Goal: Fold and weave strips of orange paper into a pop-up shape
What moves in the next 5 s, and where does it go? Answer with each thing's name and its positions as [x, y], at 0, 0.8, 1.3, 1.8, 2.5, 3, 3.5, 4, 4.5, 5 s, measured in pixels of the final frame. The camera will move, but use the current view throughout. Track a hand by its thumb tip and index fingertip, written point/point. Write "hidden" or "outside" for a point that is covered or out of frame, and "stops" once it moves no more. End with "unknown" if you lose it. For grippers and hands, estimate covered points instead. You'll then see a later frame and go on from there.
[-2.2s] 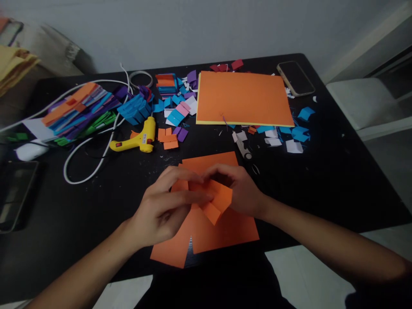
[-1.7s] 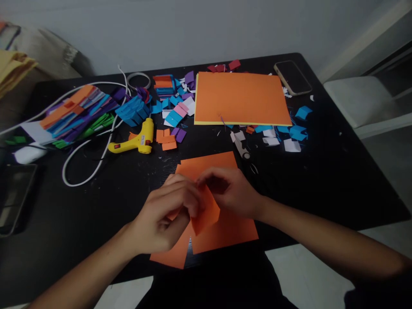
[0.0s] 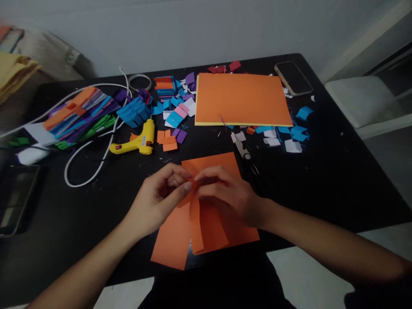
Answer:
folded orange paper piece: [203, 215] [203, 219] [200, 221] [206, 208] [194, 180] [188, 177] [182, 176] [180, 179] [191, 179] [196, 179]
left hand: [192, 180]/[191, 180] [193, 187]/[198, 192] [197, 189]/[198, 195] [192, 193]/[204, 184] [196, 196]/[198, 187] [200, 192]/[199, 188] unknown
right hand: [206, 196]/[196, 199] [206, 201]/[198, 203] [207, 205]/[200, 205] [208, 202]/[206, 199] [204, 188]/[205, 182] [204, 187]/[203, 179] [206, 185]/[204, 170] [203, 182]/[199, 170] [207, 178]/[198, 164] [207, 176]/[198, 165]

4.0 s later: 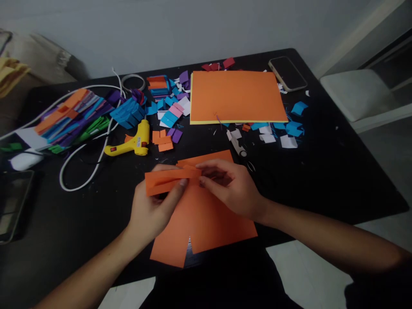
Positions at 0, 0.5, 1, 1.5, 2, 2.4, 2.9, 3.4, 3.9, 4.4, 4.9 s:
folded orange paper piece: [176, 179] [187, 179] [192, 178] [196, 205] [187, 210] [186, 215] [194, 215] [194, 219] [201, 220] [198, 216] [196, 208]
left hand: [185, 179]/[183, 174] [182, 183]/[188, 177] [186, 187]/[188, 182] [183, 184]/[187, 182] [188, 185]/[189, 194] [188, 185]/[184, 201] [181, 197]/[193, 189] [183, 190]/[182, 197] [185, 194]/[188, 193] [186, 200]/[199, 192] [185, 193]/[194, 187]
right hand: [199, 181]/[195, 169] [203, 177]/[194, 163] [203, 175]/[194, 164] [204, 181]/[196, 177] [200, 189]/[192, 188] [199, 192]/[191, 194] [196, 188]/[192, 188] [198, 192]/[193, 194] [196, 192]/[192, 191] [195, 194]/[193, 185] [196, 189]/[195, 183]

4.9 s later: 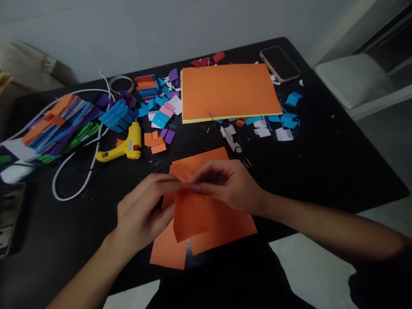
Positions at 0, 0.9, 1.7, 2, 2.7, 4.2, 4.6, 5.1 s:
folded orange paper piece: [192, 209] [196, 214] [198, 217] [194, 217] [192, 213] [193, 203] [190, 203] [189, 202]
left hand: [180, 195]/[188, 188] [182, 200]/[183, 194] [186, 199]/[190, 195] [187, 200]/[185, 194] [188, 202]/[189, 199] [192, 189]/[193, 190] [188, 189]/[190, 192] [188, 189]/[189, 191]
right hand: [190, 190]/[190, 184] [189, 189]/[191, 185] [188, 198]/[192, 188] [189, 200]/[194, 189] [197, 199]/[194, 192] [196, 188]/[190, 188] [195, 188]/[189, 185] [189, 189]/[188, 186]

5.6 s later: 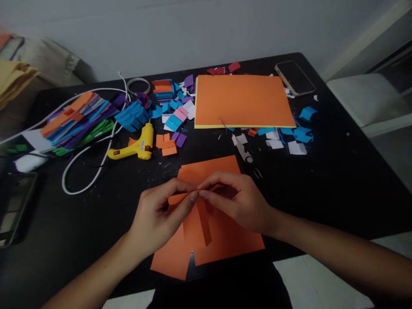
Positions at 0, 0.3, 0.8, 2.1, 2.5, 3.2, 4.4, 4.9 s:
folded orange paper piece: [195, 211] [195, 211] [195, 214] [193, 216] [194, 216] [191, 217] [197, 219] [197, 220]

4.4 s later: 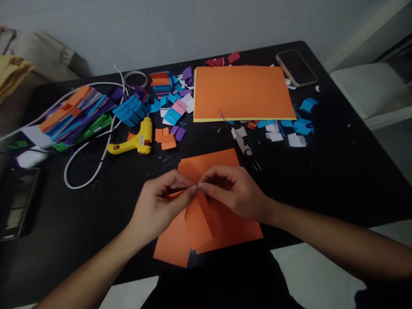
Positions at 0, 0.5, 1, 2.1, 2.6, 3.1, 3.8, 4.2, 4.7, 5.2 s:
folded orange paper piece: [197, 210] [197, 211] [197, 211] [200, 212] [193, 200] [188, 186] [201, 190] [188, 201] [194, 182] [194, 187]
left hand: [197, 187]/[194, 194] [197, 188]/[195, 193] [197, 189]/[196, 194] [193, 186]/[193, 192] [192, 179]/[193, 186] [192, 190]/[196, 184] [193, 194]/[196, 190] [194, 197]/[198, 192] [204, 201]/[200, 187] [201, 195]/[199, 183]
right hand: [200, 187]/[200, 189] [200, 185]/[199, 189] [201, 187]/[200, 191] [197, 192]/[198, 193] [201, 181]/[196, 180] [200, 179]/[199, 176] [203, 184]/[200, 181] [201, 188]/[203, 188] [205, 182]/[209, 182] [200, 200]/[198, 187]

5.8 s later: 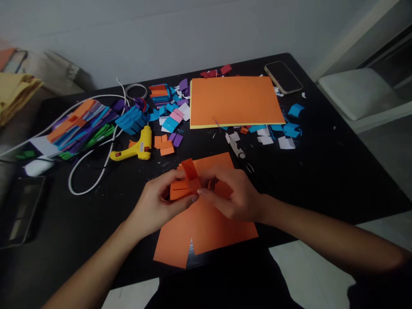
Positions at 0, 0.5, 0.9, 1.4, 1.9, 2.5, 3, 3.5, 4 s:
folded orange paper piece: [187, 184] [181, 179] [181, 195] [191, 205] [180, 201] [193, 202] [195, 196] [192, 181] [193, 181]
left hand: [196, 196]/[194, 183] [195, 191]/[189, 176] [191, 196]/[183, 181] [183, 193]/[196, 186] [186, 197]/[187, 192] [188, 196]/[191, 192] [186, 195]/[191, 192] [191, 192]/[187, 187] [194, 189]/[191, 188]
right hand: [202, 192]/[200, 189] [196, 199]/[196, 187] [197, 199]/[194, 184] [202, 198]/[194, 185] [197, 199]/[195, 191] [201, 194]/[198, 190] [202, 193]/[200, 192] [196, 192]/[198, 184] [195, 193]/[200, 179]

